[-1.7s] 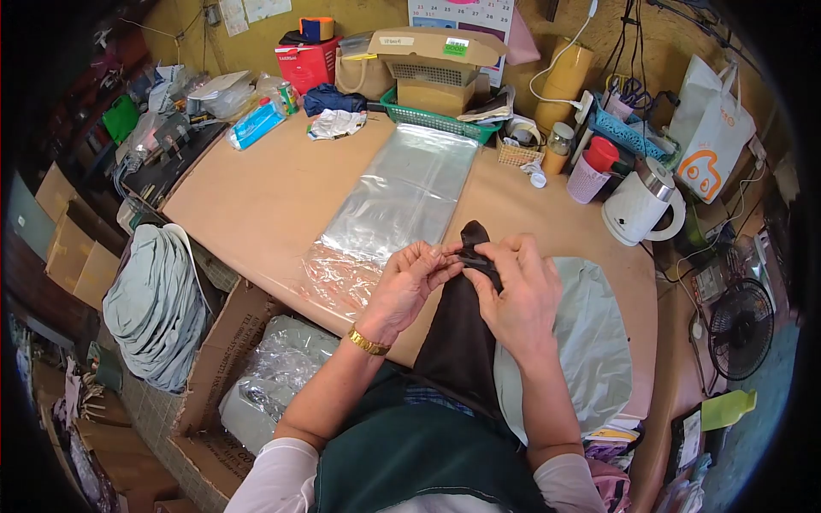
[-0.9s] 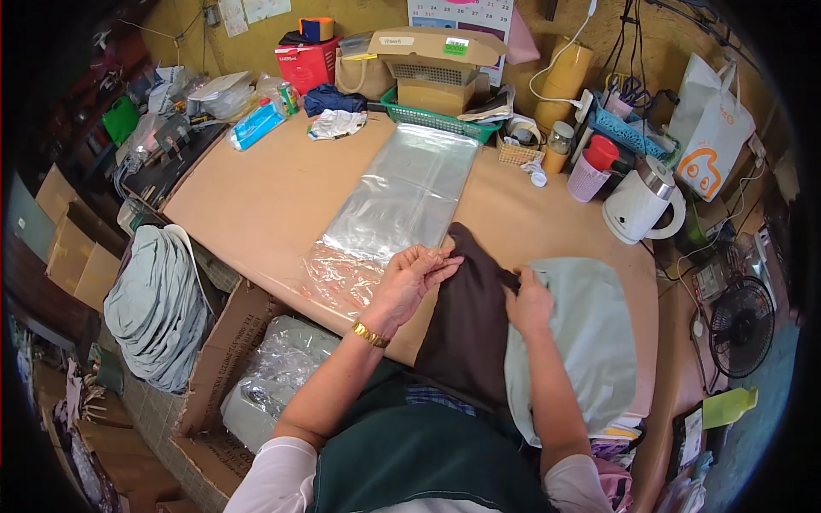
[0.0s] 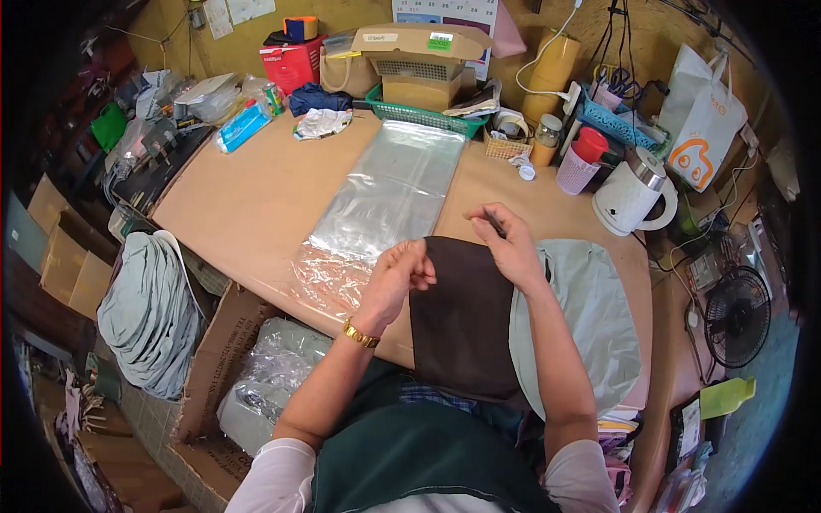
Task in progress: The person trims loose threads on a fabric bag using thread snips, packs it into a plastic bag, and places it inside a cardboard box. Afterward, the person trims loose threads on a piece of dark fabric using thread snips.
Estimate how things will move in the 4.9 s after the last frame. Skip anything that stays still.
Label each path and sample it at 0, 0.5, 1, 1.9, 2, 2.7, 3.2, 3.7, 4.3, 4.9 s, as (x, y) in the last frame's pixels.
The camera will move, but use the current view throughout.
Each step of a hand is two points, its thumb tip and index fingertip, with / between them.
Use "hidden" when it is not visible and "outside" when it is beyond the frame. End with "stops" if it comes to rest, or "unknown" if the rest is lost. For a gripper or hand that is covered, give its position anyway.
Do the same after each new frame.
dark brown fabric: (462, 318) (456, 314) (456, 319) (454, 333) (453, 333) (455, 308) (484, 295) (493, 288) (487, 294) (484, 296)
black thread snips: (495, 226) (446, 226) (487, 230) (449, 257) (448, 257) (487, 260) (518, 230) (526, 216) (499, 254) (494, 263)
left hand: (415, 243)/(413, 261) (400, 263)/(381, 241) (424, 248)/(427, 253) (418, 242)/(428, 254) (420, 242)/(428, 256) (345, 231)/(359, 238) (465, 269)/(440, 243) (399, 268)/(400, 271) (424, 304)/(413, 315) (468, 272)/(461, 275)
right hand: (473, 221)/(474, 219) (429, 239)/(436, 238) (457, 234)/(466, 240) (455, 270)/(460, 250) (456, 269)/(460, 251) (479, 264)/(488, 251) (515, 236)/(526, 227) (521, 222)/(529, 219) (496, 258)/(503, 250) (489, 259)/(496, 256)

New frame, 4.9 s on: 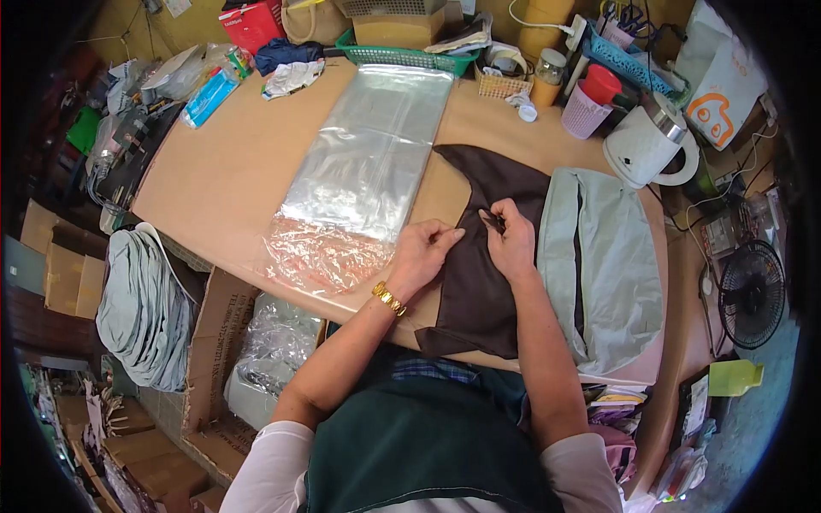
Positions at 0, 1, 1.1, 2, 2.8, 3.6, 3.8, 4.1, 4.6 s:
black thread snips: (493, 222) (499, 214) (500, 214) (502, 215) (502, 217) (456, 235) (455, 236) (468, 227) (487, 214)
left hand: (461, 236)/(453, 238) (444, 251)/(436, 241) (437, 256)/(429, 256) (449, 232)/(450, 238) (450, 226)/(453, 235) (429, 221)/(438, 232) (432, 222)/(441, 233) (453, 262)/(446, 255) (429, 301)/(410, 299)
right hand: (487, 217)/(494, 215) (475, 213)/(497, 199) (476, 212)/(498, 199) (491, 208)/(501, 211) (489, 209)/(500, 210) (465, 244)/(467, 232) (466, 242)/(467, 235) (485, 207)/(502, 192) (470, 214)/(490, 208)

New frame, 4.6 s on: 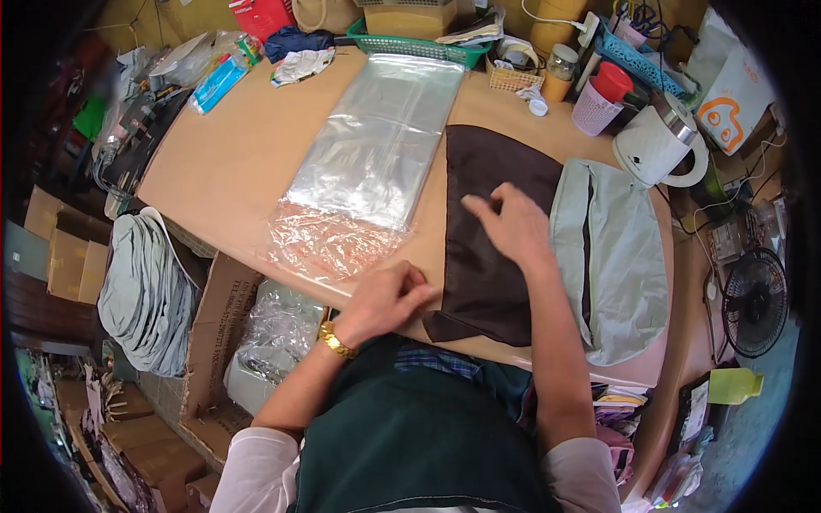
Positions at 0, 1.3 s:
left hand: (434, 290)/(414, 288) (423, 250)/(424, 262)

